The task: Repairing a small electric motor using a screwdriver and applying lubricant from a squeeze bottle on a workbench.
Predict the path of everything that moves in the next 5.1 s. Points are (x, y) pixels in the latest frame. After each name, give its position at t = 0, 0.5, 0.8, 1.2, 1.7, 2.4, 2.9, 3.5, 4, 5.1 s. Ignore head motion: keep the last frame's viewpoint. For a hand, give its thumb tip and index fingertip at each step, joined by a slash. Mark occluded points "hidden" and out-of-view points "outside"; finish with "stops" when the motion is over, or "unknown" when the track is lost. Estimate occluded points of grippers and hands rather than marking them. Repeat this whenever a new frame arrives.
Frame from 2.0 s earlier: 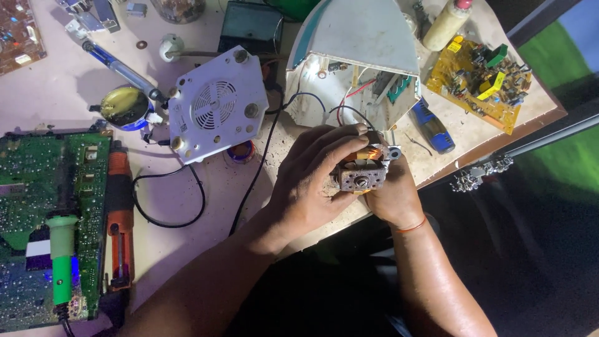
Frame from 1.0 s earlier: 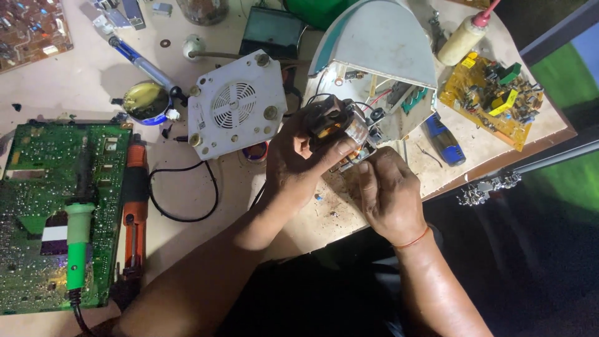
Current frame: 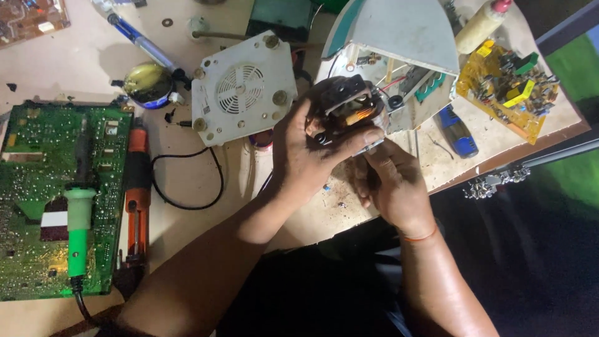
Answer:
yellow and black handled screwdriver: (416, 145) (416, 145) (423, 146) (484, 159) (455, 188) (433, 172) (429, 168) (450, 177) (433, 175) (426, 177)
left hand: (363, 139)/(336, 91) (355, 138)/(325, 91) (362, 140)/(332, 88) (370, 146)/(346, 97) (357, 155)/(317, 104) (348, 155)/(312, 109) (362, 149)/(336, 96) (351, 152)/(308, 107) (376, 148)/(344, 93) (373, 142)/(344, 92)
right hand: (368, 142)/(361, 174) (409, 151)/(420, 147) (409, 145)/(422, 153) (460, 163)/(467, 170) (408, 165)/(426, 161) (403, 154)/(412, 149) (400, 149)/(406, 141) (416, 157)/(431, 155) (396, 155)/(408, 155) (392, 154)/(403, 153)

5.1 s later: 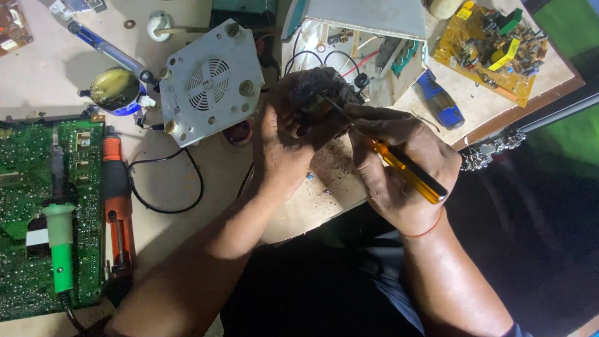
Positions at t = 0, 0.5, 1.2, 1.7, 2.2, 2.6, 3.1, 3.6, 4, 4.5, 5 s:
small electric motor with copper windings: (319, 98) (319, 97) (320, 98) (319, 98) (323, 101) (330, 112) stops
yellow and black handled screwdriver: (389, 155) (385, 156) (387, 157) (390, 153) (400, 157) (407, 170) (405, 174) (399, 178) (424, 171) (427, 155) (429, 146)
left hand: (342, 125)/(305, 76) (329, 128)/(289, 88) (341, 127)/(302, 76) (325, 121)/(296, 76) (348, 126)/(305, 74) (348, 135)/(319, 79) (347, 142)/(317, 89) (303, 98)/(320, 82) (359, 135)/(323, 78) stops
right hand: (353, 136)/(365, 133) (352, 135)/(363, 126) (354, 141)/(364, 128) (356, 138)/(364, 131) (365, 135)/(376, 133) (374, 146)/(372, 137) (374, 148)/(377, 149) (369, 150)/(369, 146) (391, 152)/(394, 142) (389, 141)/(396, 132) (392, 132)/(392, 128)

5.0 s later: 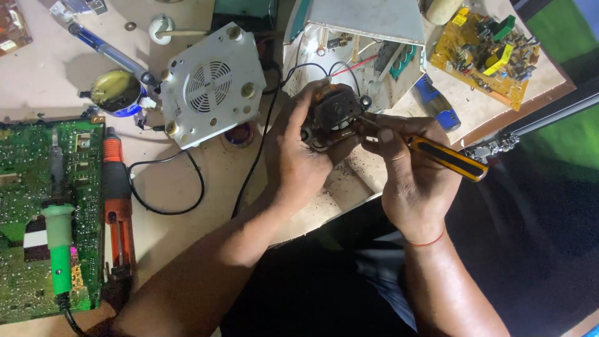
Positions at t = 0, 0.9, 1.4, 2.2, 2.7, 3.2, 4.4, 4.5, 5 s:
yellow and black handled screwdriver: (426, 147) (445, 160) (414, 167) (394, 172) (416, 171) (399, 174) (404, 178) (406, 174) (396, 168)
left hand: (358, 137)/(319, 84) (355, 138)/(323, 90) (354, 139)/(315, 91) (311, 112)/(321, 99) (352, 134)/(315, 87) (355, 136)/(319, 83) (297, 106)/(322, 92) (348, 135)/(321, 100) (353, 139)/(312, 87)
right hand: (389, 133)/(390, 129) (406, 144)/(408, 138) (380, 146)/(381, 135) (366, 155)/(363, 143) (381, 156)/(380, 143) (369, 153)/(367, 143) (371, 160)/(372, 152) (374, 154)/(374, 143) (367, 151)/(367, 139)

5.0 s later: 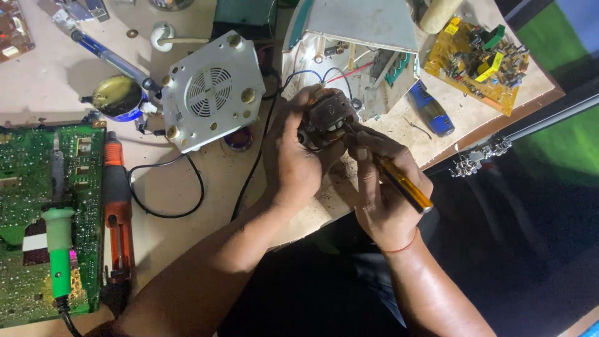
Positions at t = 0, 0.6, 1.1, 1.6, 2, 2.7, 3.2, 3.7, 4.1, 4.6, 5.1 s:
yellow and black handled screwdriver: (391, 170) (395, 173) (395, 182) (404, 175) (386, 180) (382, 186) (459, 179) (418, 177) (402, 182) (406, 170) (401, 171)
left hand: (350, 143)/(310, 92) (323, 122)/(316, 93) (350, 146)/(318, 99) (350, 142)/(316, 96) (346, 146)/(312, 94) (305, 122)/(314, 94) (355, 141)/(320, 94) (337, 146)/(322, 94) (335, 141)/(332, 95) (335, 143)/(333, 95) (329, 147)/(334, 98)
right hand: (364, 154)/(363, 143) (365, 155)/(365, 146) (366, 163)/(364, 154) (372, 160)/(374, 151) (361, 160)/(358, 151) (358, 168)/(353, 156) (433, 154)/(444, 145) (410, 167)/(392, 151) (382, 165)/(376, 157) (379, 159)/(377, 147) (375, 155)/(370, 144)

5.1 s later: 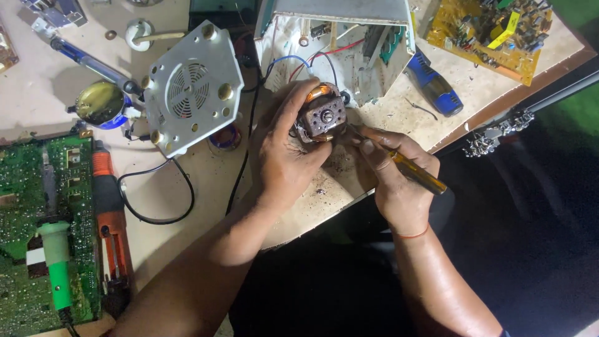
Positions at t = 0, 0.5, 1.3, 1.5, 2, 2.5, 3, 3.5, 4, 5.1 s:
small electric motor with copper windings: (322, 113) (324, 113) (322, 112) (325, 109) (321, 106) (324, 109) (323, 111) (320, 108) (319, 110) (310, 102)
yellow and black handled screwdriver: (399, 160) (403, 160) (383, 174) (391, 172) (403, 176) (395, 168) (396, 171) (431, 180) (402, 158) (381, 116)
left hand: (318, 138)/(316, 84) (325, 136)/(316, 82) (317, 134)/(315, 81) (326, 127)/(316, 80) (323, 131)/(308, 77) (313, 138)/(317, 80) (313, 137)/(318, 82) (328, 126)/(314, 79) (343, 127)/(309, 81) (299, 122)/(312, 102)
right hand: (368, 143)/(364, 132) (371, 146)/(369, 141) (358, 159)/(354, 148) (364, 152)/(364, 145) (376, 153)/(381, 153) (367, 147)/(369, 141) (366, 147)/(367, 145) (393, 154)/(395, 150) (396, 226)/(390, 112) (389, 115)/(403, 92)

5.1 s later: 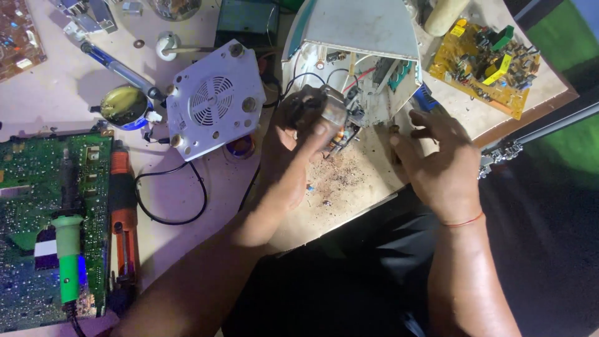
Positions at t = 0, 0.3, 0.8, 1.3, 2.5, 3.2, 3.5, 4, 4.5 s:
small electric motor with copper windings: (327, 120) (319, 118) (320, 112) (323, 102) (345, 123) (339, 128) (335, 131) (327, 116) (325, 116)
long blue handled screwdriver: (426, 99) (426, 99) (431, 98) (513, 100) (411, 97) (412, 114) (432, 134) (395, 155) (390, 165)
left hand: (318, 137)/(326, 120) (303, 120)/(320, 97) (314, 140)/(305, 106) (294, 110)/(334, 105) (337, 151)/(344, 146) (350, 162)/(308, 120) (350, 159)/(317, 110) (339, 148)/(292, 106) (335, 149)/(293, 104)
right hand: (398, 137)/(412, 118) (431, 119)/(451, 98) (425, 113)/(440, 100) (518, 136)/(502, 124) (357, 156)/(392, 105) (386, 157)/(413, 122) (433, 172)/(427, 137) (399, 187)/(394, 161) (399, 193)/(404, 161)

